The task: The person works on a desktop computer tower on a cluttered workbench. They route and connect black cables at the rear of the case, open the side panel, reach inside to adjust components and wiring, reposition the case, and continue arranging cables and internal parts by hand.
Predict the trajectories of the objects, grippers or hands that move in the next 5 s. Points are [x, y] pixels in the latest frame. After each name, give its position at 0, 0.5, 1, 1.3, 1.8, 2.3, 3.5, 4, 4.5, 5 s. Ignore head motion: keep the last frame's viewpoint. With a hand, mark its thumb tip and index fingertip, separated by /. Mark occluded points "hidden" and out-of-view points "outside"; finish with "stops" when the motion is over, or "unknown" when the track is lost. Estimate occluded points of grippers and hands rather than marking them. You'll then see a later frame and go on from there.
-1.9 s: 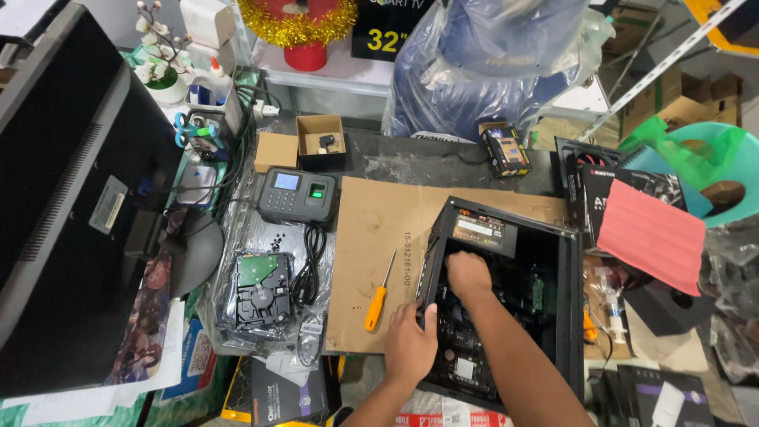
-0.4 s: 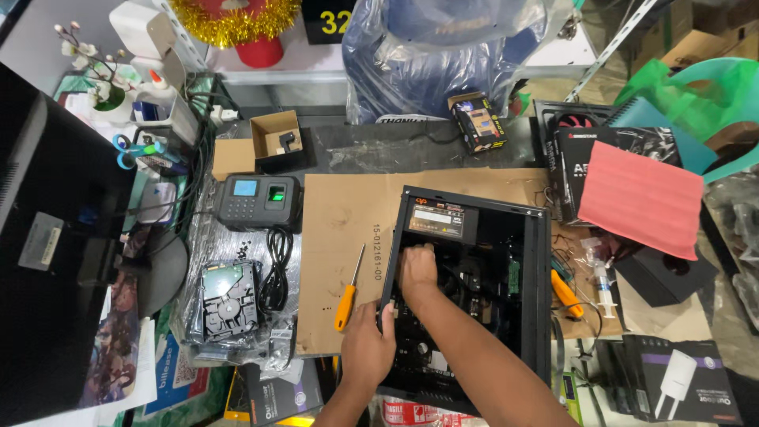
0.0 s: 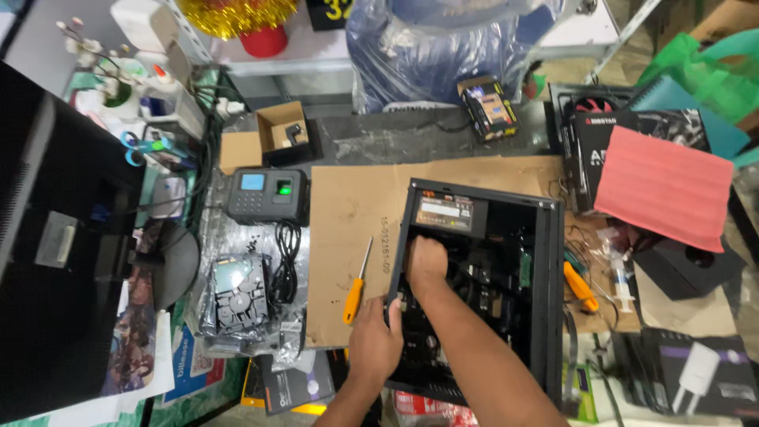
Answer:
black computer tower case: [478, 294] [476, 289] [475, 293] [473, 292] [469, 295] [466, 293] [449, 291] [495, 276] [478, 252] [441, 239]
left hand: [395, 303]/[386, 300] [398, 308]/[387, 310] [393, 307]/[385, 308] [392, 308]/[382, 311] [388, 308]/[378, 308] [390, 313]/[379, 318] [435, 261]/[422, 250] [460, 219]/[467, 193] [453, 132]/[475, 156] [493, 188]/[452, 149]
right hand: [414, 252]/[417, 255] [415, 256]/[415, 261] [417, 250]/[418, 250] [411, 246]/[412, 249] [409, 250]/[409, 252] [413, 250]/[412, 250] [566, 301]/[520, 299] [637, 323]/[601, 296] [525, 363]/[567, 356] [502, 382]/[540, 376]

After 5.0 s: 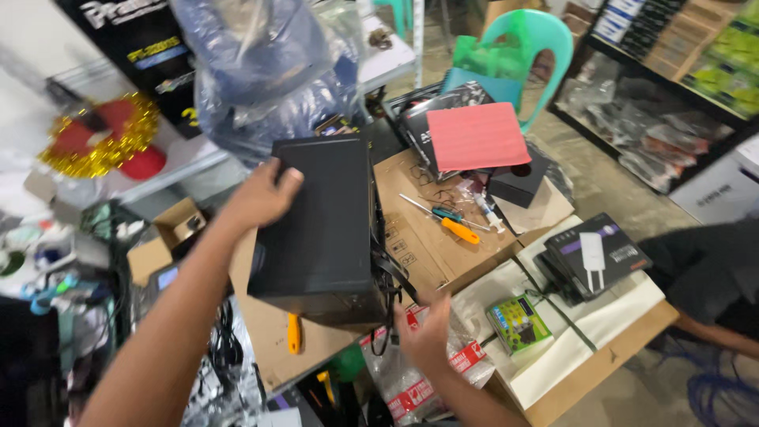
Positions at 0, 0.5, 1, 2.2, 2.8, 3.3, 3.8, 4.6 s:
bunch of black cables: [394, 282] [429, 287] [425, 293] [427, 289] [432, 300] [429, 292] [421, 292] [413, 283]
left hand: [302, 170]/[276, 160] [401, 318]/[397, 316] [423, 299]/[421, 291] [439, 321]/[440, 306] [445, 311]/[444, 315] [435, 303]/[437, 309] [433, 304]/[421, 315] [426, 306]/[413, 305]
right hand: [398, 306]/[421, 288] [430, 296]/[426, 296] [442, 302]/[433, 292] [459, 278]/[459, 261] [454, 288]/[442, 290] [446, 319]/[447, 303] [430, 298]/[429, 287] [439, 281]/[431, 279]

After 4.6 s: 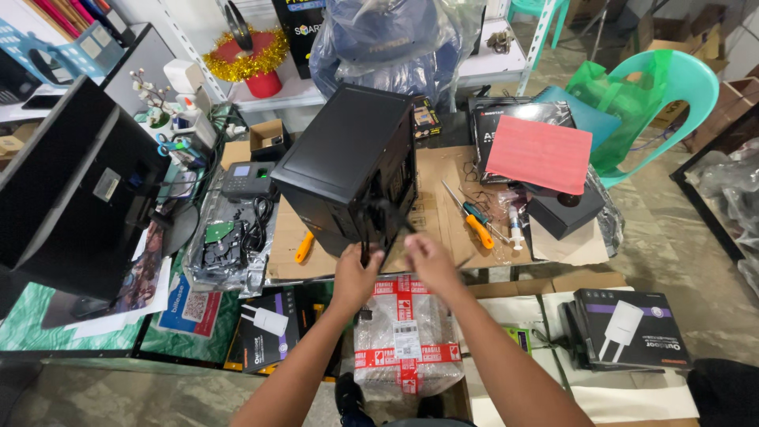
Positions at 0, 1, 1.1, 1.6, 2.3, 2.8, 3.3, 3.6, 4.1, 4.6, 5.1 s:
bunch of black cables: [382, 232] [395, 234] [397, 235] [388, 240] [384, 239] [386, 241] [391, 250] [401, 253] [400, 248] [397, 275] [395, 272]
left hand: [381, 253]/[374, 249] [378, 252]/[377, 252] [374, 250]/[371, 250] [376, 254]/[391, 257] [370, 249]/[368, 241] [373, 246]/[373, 254] [393, 255]/[396, 255] [398, 229]/[411, 233] [396, 240]/[383, 236] [388, 234]/[405, 242] [394, 236]/[404, 238]
right hand: [406, 243]/[403, 242] [401, 229]/[409, 226] [408, 227]/[419, 227] [421, 244]/[418, 240] [401, 234]/[406, 225] [387, 244]/[399, 241] [405, 255]/[403, 243] [407, 287]/[410, 279] [426, 271]/[428, 265] [413, 290]/[392, 300] [402, 309]/[385, 313]

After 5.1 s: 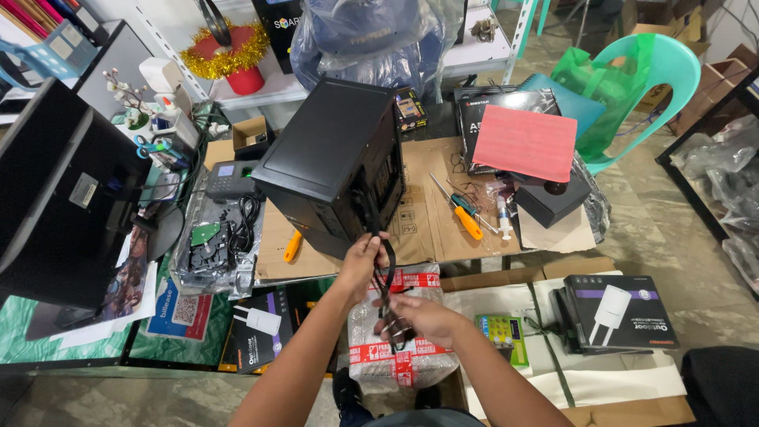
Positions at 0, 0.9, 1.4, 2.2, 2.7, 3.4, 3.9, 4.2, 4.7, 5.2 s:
bunch of black cables: [384, 267] [359, 250] [378, 255] [381, 263] [376, 257] [387, 255] [391, 259] [392, 261] [388, 267] [389, 276]
left hand: [381, 231]/[392, 232] [362, 242]/[351, 246] [373, 237]/[373, 246] [372, 240]/[372, 249] [371, 242]/[370, 247] [384, 244]/[384, 255] [394, 256]/[397, 252] [393, 254]/[396, 251] [385, 253]/[388, 257] [383, 261]/[385, 270]
right hand: [392, 304]/[376, 308] [357, 256]/[360, 248] [391, 294]/[390, 305] [421, 356]/[426, 336] [385, 281]/[386, 278] [418, 303]/[419, 306] [417, 298]/[422, 289] [401, 311]/[406, 309] [452, 341]/[453, 332] [510, 246]/[522, 243]

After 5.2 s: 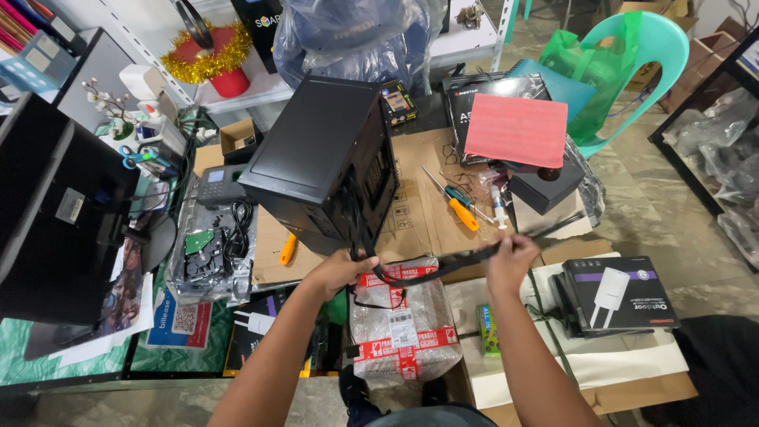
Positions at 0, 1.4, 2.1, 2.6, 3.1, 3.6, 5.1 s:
black computer tower case: [323, 165] [323, 165] [323, 165] [323, 165] [321, 163] [330, 165] [342, 173]
bunch of black cables: [387, 273] [360, 260] [356, 255] [373, 258] [380, 248] [362, 255] [379, 255]
left hand: [379, 258]/[382, 267] [360, 262]/[362, 271] [355, 262]/[356, 267] [300, 245]/[310, 250] [293, 199]/[304, 184] [313, 169]/[328, 164] [320, 143]/[323, 143]
right hand: [505, 235]/[517, 232] [394, 248]/[384, 235] [373, 239]/[369, 230] [363, 249]/[362, 247] [356, 231]/[355, 229] [331, 189]/[328, 188] [358, 264]/[359, 261]

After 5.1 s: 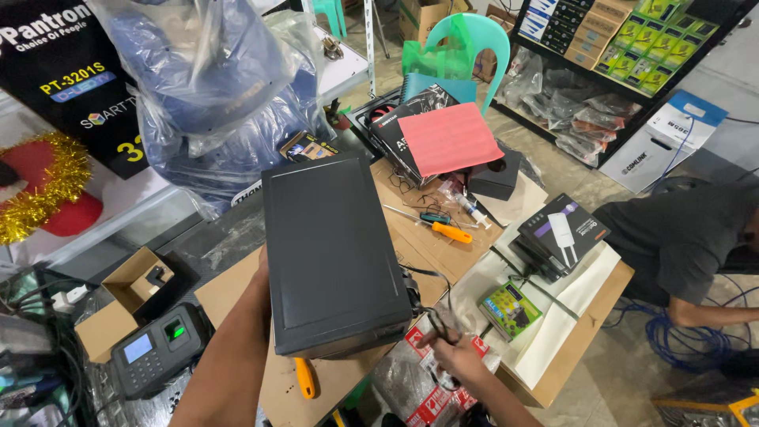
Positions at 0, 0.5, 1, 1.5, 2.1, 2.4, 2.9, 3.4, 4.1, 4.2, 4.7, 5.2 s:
black computer tower case: [336, 254] [369, 251] [427, 244] [397, 259] [377, 247] stops
bunch of black cables: [432, 316] [446, 326] [444, 309] [442, 294] [442, 294] [377, 289] [391, 285] [382, 327] [354, 315] [350, 309] [361, 294] [366, 295]
left hand: [313, 238]/[308, 235] [312, 230]/[308, 226] [360, 241]/[353, 248] [340, 294]/[336, 301] [337, 284]/[333, 296] [370, 270]/[376, 283] [397, 293]/[407, 303] [525, 338]/[495, 296] [362, 327]/[340, 323] [357, 307]/[342, 304] [355, 299]/[351, 295] [356, 291]/[361, 301]
right hand: [429, 339]/[421, 335] [429, 318]/[433, 307] [493, 211]/[476, 215] [422, 203]/[415, 224] [415, 195]/[407, 189] [396, 289]/[396, 286] [394, 271]/[389, 276] [385, 300]/[371, 306] [362, 308]/[360, 310] [362, 304]/[360, 306] [367, 286]/[365, 287] [374, 286]/[378, 291]

